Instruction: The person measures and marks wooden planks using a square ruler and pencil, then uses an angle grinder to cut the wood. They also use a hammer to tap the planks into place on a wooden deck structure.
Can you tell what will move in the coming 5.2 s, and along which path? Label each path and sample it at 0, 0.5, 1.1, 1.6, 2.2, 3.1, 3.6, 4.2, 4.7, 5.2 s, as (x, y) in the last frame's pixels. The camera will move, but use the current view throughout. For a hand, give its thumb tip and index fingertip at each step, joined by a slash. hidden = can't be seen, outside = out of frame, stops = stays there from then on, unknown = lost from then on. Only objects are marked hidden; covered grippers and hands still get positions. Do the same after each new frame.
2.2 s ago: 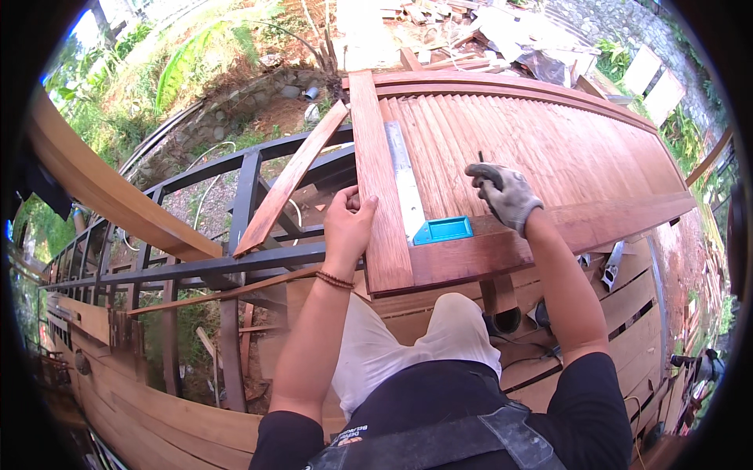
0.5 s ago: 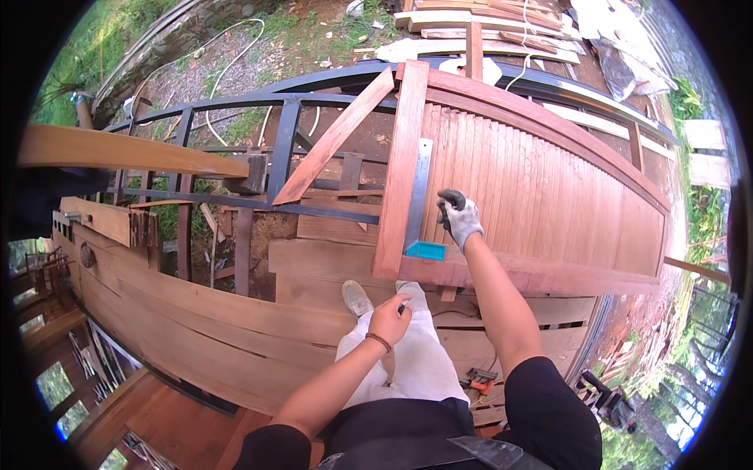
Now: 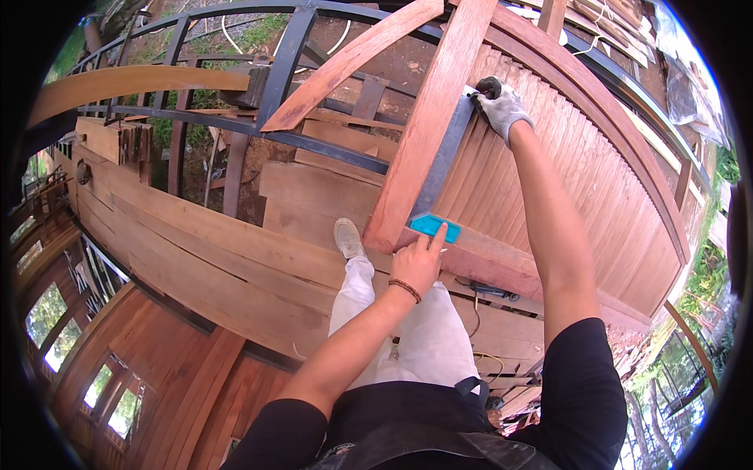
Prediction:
straight reddish wooden plank: (432, 117) (432, 117) (432, 117) (432, 128) (433, 134) (425, 140) (417, 135) (419, 141) (436, 120) (438, 115)
short dark pencil: (441, 250) (442, 244) (442, 237) (366, 177) (369, 175) (370, 175) (382, 190) (371, 198) (358, 199) (357, 198)
left hand: (436, 254)/(443, 225) (442, 230)/(445, 224) (438, 234)/(441, 224) (387, 173)/(383, 171) (390, 170)/(382, 172) (387, 176)/(386, 181) (394, 203)/(388, 197) (384, 211)/(376, 207) (374, 211)/(368, 209) (374, 211)/(367, 209)
right hand: (477, 96)/(481, 85) (480, 96)/(482, 88) (468, 121)/(464, 118) (454, 149)/(452, 137) (450, 159)/(450, 155) (457, 163)/(457, 156) (455, 182)/(455, 183) (447, 184)/(445, 181) (439, 188)/(434, 178) (435, 188)/(431, 180)

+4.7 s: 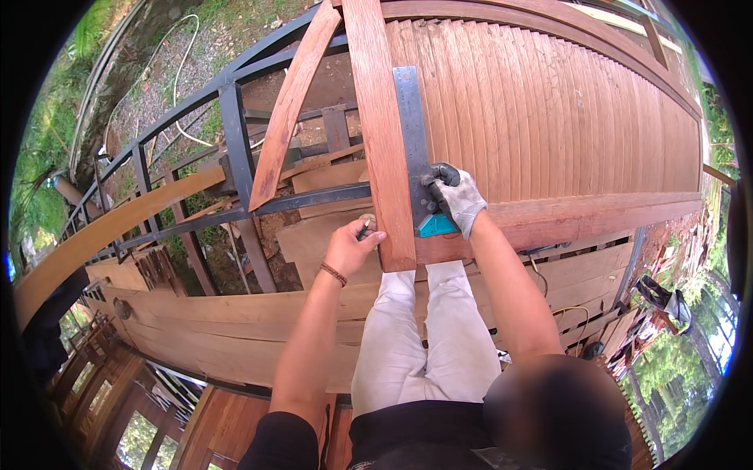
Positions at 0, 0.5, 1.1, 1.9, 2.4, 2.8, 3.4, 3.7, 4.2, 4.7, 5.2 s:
straight reddish wooden plank: (380, 123) (378, 120) (379, 121) (376, 122) (379, 120) (380, 124) (375, 126) (373, 127) (376, 124) (391, 136) (400, 126)
short dark pencil: (362, 231) (361, 230) (362, 230) (361, 230) (365, 228) (363, 228) (357, 229) (356, 229) (360, 229) (374, 219) (390, 211)
left hand: (382, 235)/(377, 235) (382, 235)/(376, 236) (382, 235)/(374, 236) (381, 235)/(374, 238) (383, 235)/(374, 234) (383, 234)/(375, 235) (378, 235)/(372, 235) (377, 234)/(371, 233) (380, 233)/(374, 234) (390, 231)/(377, 229) (401, 228)/(390, 220)
right hand: (430, 182)/(421, 175) (428, 183)/(420, 178) (428, 182)/(420, 175) (430, 184)/(421, 175) (428, 185)/(421, 178) (428, 185)/(421, 179) (426, 182)/(419, 183) (425, 182)/(416, 182) (428, 183)/(420, 181) (435, 179)/(429, 174) (443, 169)/(442, 171)

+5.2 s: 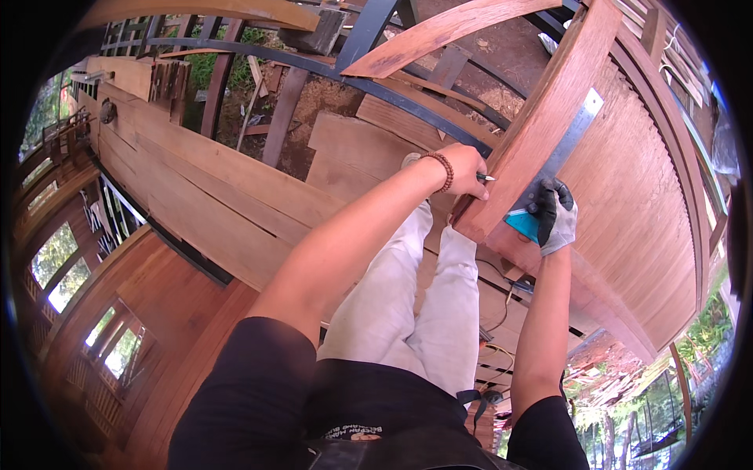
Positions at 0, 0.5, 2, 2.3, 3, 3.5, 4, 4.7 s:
steel try square with turquoise handle: (553, 162) (555, 161) (533, 138) (534, 143) (580, 156) stops
straight reddish wooden plank: (545, 121) (546, 122) (527, 99) (532, 97) (543, 104) (549, 108) (548, 100) (554, 94)
short dark pencil: (484, 177) (483, 179) (456, 169) (459, 171) (470, 179) (471, 180) (547, 10) outside
left hand: (485, 199)/(475, 184) (483, 198)/(472, 185) (466, 189)/(445, 179) (469, 191)/(450, 181) (476, 195)/(460, 186) (480, 192)/(463, 181) (547, 15)/(542, 9) outside
right hand: (547, 181)/(542, 180) (545, 181)/(541, 180) (516, 175)/(515, 169) (518, 178)/(519, 171) (563, 159)/(583, 144) (554, 80)/(573, 63) (545, 83)/(565, 64) (544, 86)/(562, 67)

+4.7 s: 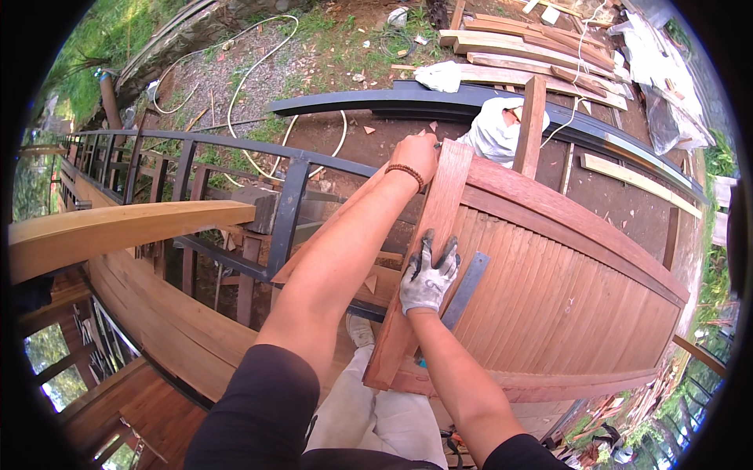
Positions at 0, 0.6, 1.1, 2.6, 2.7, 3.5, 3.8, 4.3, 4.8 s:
steel try square with turquoise handle: (459, 301) (459, 301) (459, 301) (459, 301) (459, 301) (460, 312) (423, 352) (419, 352) (411, 362)
straight reddish wooden plank: (426, 261) (424, 260) (425, 262) (496, 316) (504, 321) (503, 347) stops
short dark pencil: (438, 145) hidden hidden (311, 357) (309, 356) (342, 349) (361, 376) hidden hidden
left hand: (436, 149)/(431, 147) (422, 177)/(426, 170) (435, 148)/(429, 151) (313, 361)/(317, 355) (310, 360)/(315, 354) (333, 359)/(342, 360) (360, 386)/(366, 381) (383, 377)/(386, 378) (368, 394)/(377, 393)
right hand: (415, 259)/(428, 235) (417, 259)/(431, 233) (416, 258)/(428, 234) (490, 285)/(520, 258) (498, 297)/(526, 271) (426, 374)/(442, 352) (385, 399)/(400, 385) (383, 400)/(405, 388) (390, 400)/(379, 392)

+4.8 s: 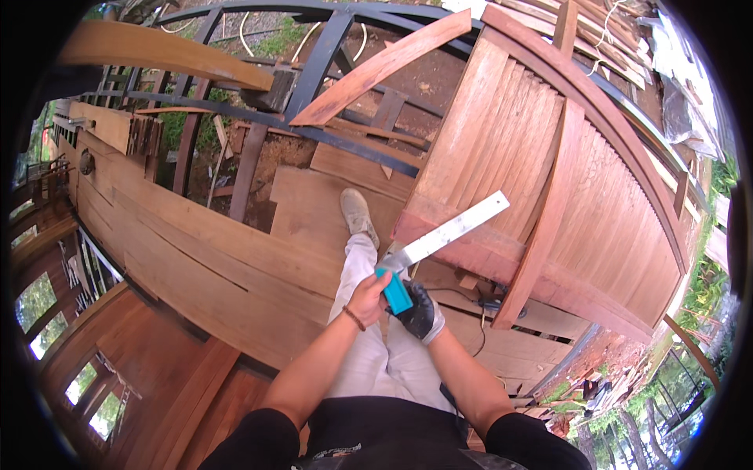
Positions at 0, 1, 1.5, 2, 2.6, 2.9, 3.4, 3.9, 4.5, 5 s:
steel try square with turquoise handle: (438, 239) (456, 224) (460, 223) (459, 224) (461, 223) (460, 224) (483, 215) (483, 216) (486, 216) (445, 231)
short dark pencil: hidden (430, 273) (432, 269) (450, 267) (436, 246) (435, 246) (404, 235) (399, 234) (404, 230) (437, 250)
left hand: (388, 272)/(398, 274) (412, 248)/(416, 247) (413, 239)/(413, 242) (414, 238)/(413, 240) (414, 240)/(413, 239) (413, 239)/(413, 240) (415, 238)/(414, 234) (416, 242)/(415, 231) (416, 239)/(417, 235) (415, 239)/(415, 239)
right hand: (412, 285)/(398, 277) (419, 275)/(419, 278) (419, 273)/(422, 279) (454, 278)/(447, 262) (453, 262)/(443, 242) (449, 258)/(441, 241) (420, 241)/(413, 229) (416, 245)/(405, 232) (423, 240)/(409, 228) (445, 231)/(439, 222)

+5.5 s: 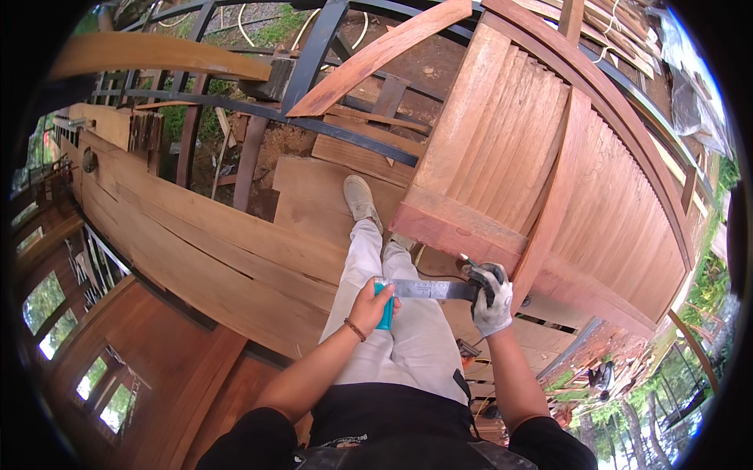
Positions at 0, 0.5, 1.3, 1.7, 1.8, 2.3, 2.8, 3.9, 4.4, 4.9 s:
steel try square with turquoise handle: (424, 289) (428, 271) (490, 38) (502, 31) (500, 35) (509, 38) (519, 42) (515, 35) (505, 18) (516, 9)
short dark pencil: (468, 262) (476, 276) (518, 70) (521, 61) (525, 61) (547, 73) (563, 87) (532, 35) (500, 9) (493, 0)
left hand: (391, 282)/(391, 285) (404, 249)/(397, 248) (477, 4)/outside outside (507, 1)/outside (509, 5)/(505, 7) (515, 5)/(512, 7) stops
right hand: (484, 286)/(475, 267) (457, 306)/(477, 281) (487, 80)/(511, 72) (513, 74)/(515, 67) (512, 75)/(520, 68) (517, 88)/(539, 70) (535, 103)/(554, 83) (532, 62)/(533, 38) (503, 17)/(510, 8) (495, 7)/(500, 8)

